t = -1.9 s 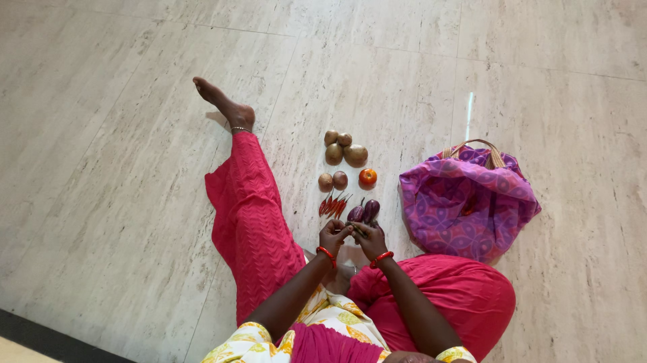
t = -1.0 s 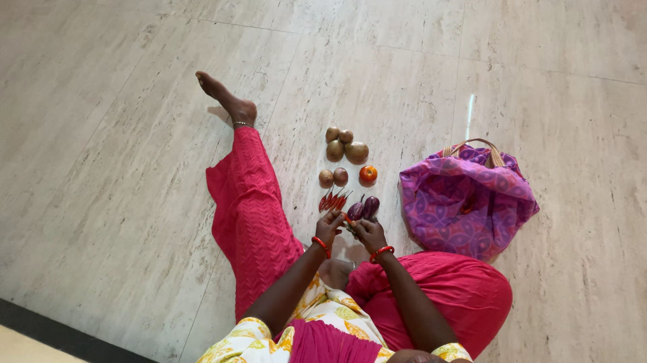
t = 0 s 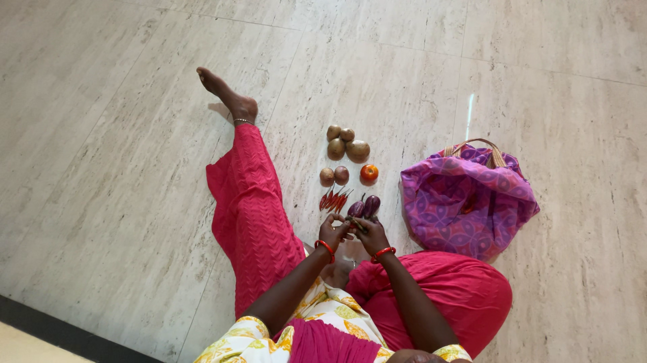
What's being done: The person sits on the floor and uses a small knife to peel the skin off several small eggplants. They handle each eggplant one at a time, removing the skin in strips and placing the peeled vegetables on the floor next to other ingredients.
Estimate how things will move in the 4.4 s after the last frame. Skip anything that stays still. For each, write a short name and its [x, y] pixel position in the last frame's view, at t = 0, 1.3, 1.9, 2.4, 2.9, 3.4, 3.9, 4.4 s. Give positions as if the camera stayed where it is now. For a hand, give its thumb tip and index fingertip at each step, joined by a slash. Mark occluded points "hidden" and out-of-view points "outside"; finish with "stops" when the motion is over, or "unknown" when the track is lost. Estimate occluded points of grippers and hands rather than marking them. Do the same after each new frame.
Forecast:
red chili pepper: [349, 220] [322, 201] [327, 190] [328, 192] stops
red chili pepper: [468, 209] [468, 209] [468, 209] [468, 209] [452, 206] [435, 204] [418, 202] [363, 232]
bunch of green chilies: [358, 225] [391, 225] [385, 217] [390, 217] [462, 199] [444, 202] [426, 205] [377, 235]
left hand: [348, 222]/[343, 220] [318, 191]/[319, 189] [328, 194]/[326, 189] [328, 194]/[329, 191] [333, 197]/[330, 189] [328, 198]/[325, 191] [357, 221]/[356, 214] [356, 231]/[358, 229]
right hand: [353, 228]/[352, 216] [394, 213]/[389, 227] [388, 206]/[383, 216] [393, 208]/[390, 219] [464, 198]/[461, 193] [467, 206]/[482, 202] [410, 197]/[424, 191] [365, 233]/[370, 226]

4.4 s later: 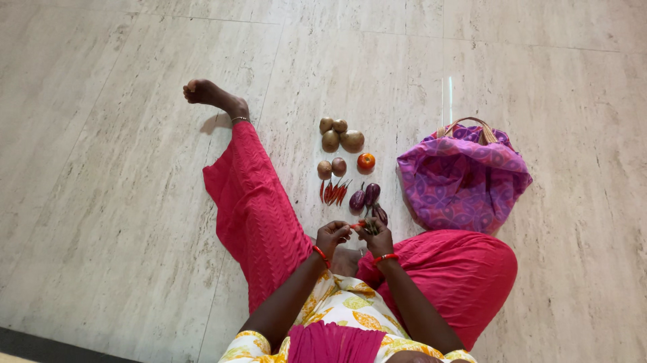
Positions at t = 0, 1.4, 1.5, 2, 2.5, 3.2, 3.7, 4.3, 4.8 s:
red chili pepper: [355, 226] hidden hidden [344, 222] [345, 222] [344, 218] stops
bunch of green chilies: [369, 227] [351, 231] [351, 229] [351, 229] [357, 225] [348, 222] [349, 223] [351, 221] [352, 217]
left hand: [347, 225]/[349, 223] [346, 222]/[344, 222] [346, 222]/[345, 223] [343, 219]/[345, 217] [340, 213]/[341, 215] stops
right hand: [357, 226]/[361, 218] [343, 234]/[345, 220] [344, 231]/[344, 220] [346, 223]/[345, 227] [357, 210]/[351, 214] [347, 223]/[345, 212] [345, 214]/[343, 225] [348, 217]/[344, 211] [347, 214]/[343, 215]

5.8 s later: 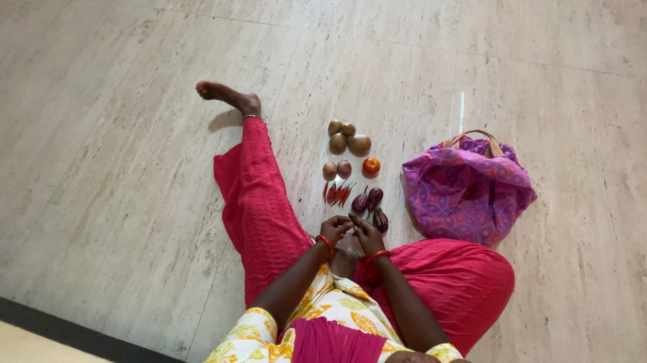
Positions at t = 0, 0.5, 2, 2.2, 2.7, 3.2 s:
right hand: [352, 224]/[351, 213] [344, 225]/[341, 225] [351, 223]/[350, 215] [351, 221]/[351, 217] [359, 211]/[357, 227] [356, 218]/[356, 206]

